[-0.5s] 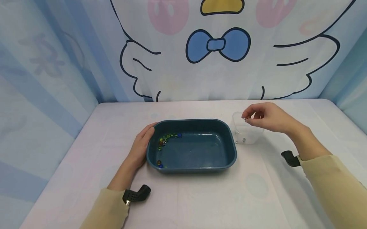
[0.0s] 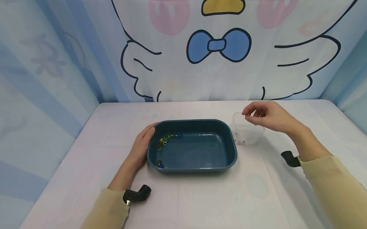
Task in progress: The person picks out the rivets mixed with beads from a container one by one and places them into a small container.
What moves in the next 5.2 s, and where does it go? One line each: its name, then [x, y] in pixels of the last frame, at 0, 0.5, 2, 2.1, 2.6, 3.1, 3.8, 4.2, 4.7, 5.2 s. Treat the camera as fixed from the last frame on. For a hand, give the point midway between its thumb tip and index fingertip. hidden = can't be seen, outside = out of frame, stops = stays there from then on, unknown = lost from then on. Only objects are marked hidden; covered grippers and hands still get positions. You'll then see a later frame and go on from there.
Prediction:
right hand: [245, 118] [239, 115] [205, 110] [202, 109] [191, 111] [183, 116] [173, 128] [171, 135] [169, 141] [168, 143]

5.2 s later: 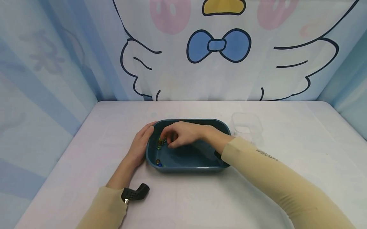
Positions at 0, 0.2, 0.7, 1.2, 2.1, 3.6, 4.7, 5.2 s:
small silver rivet: hidden hidden hidden hidden hidden [174, 150] [174, 146] [172, 139]
right hand: [167, 143] [166, 144] [166, 146] [169, 148] [170, 152] [176, 151] [175, 145] [174, 138]

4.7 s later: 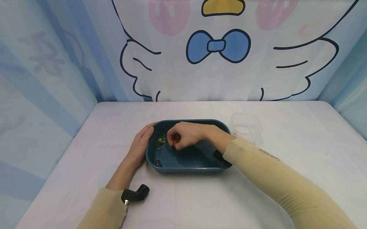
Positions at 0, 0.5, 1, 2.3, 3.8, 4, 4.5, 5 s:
small silver rivet: [174, 146] [172, 139] [171, 136] [188, 118] [224, 116] [229, 116] [238, 118] [243, 119]
right hand: [175, 145] [174, 139] [173, 136] [189, 119] [225, 116] [230, 116] [239, 119] [243, 120]

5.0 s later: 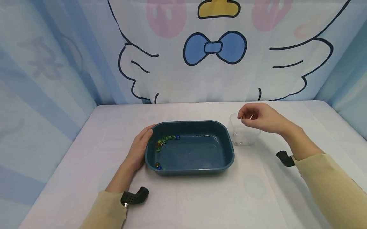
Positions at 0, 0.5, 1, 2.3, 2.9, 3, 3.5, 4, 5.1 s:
right hand: [240, 120] [240, 119] [238, 115] [214, 107] [198, 108] [195, 109] [183, 115] [175, 119] [165, 131]

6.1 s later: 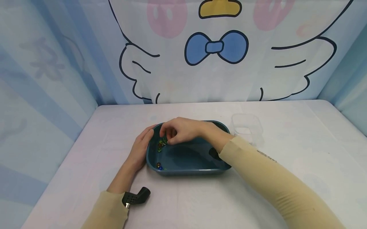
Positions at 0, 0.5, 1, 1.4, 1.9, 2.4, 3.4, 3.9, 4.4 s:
right hand: [167, 139] [168, 141] [167, 142] [168, 143] [167, 144] [167, 146] [167, 149] [167, 146] [167, 146]

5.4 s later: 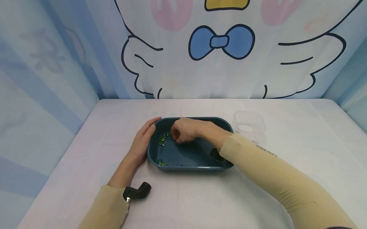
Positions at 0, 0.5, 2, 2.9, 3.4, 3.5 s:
small silver rivet: hidden [178, 143] [182, 123] [204, 119] [219, 117] [222, 117]
right hand: [177, 141] [180, 143] [184, 124] [206, 120] [221, 119] [223, 118]

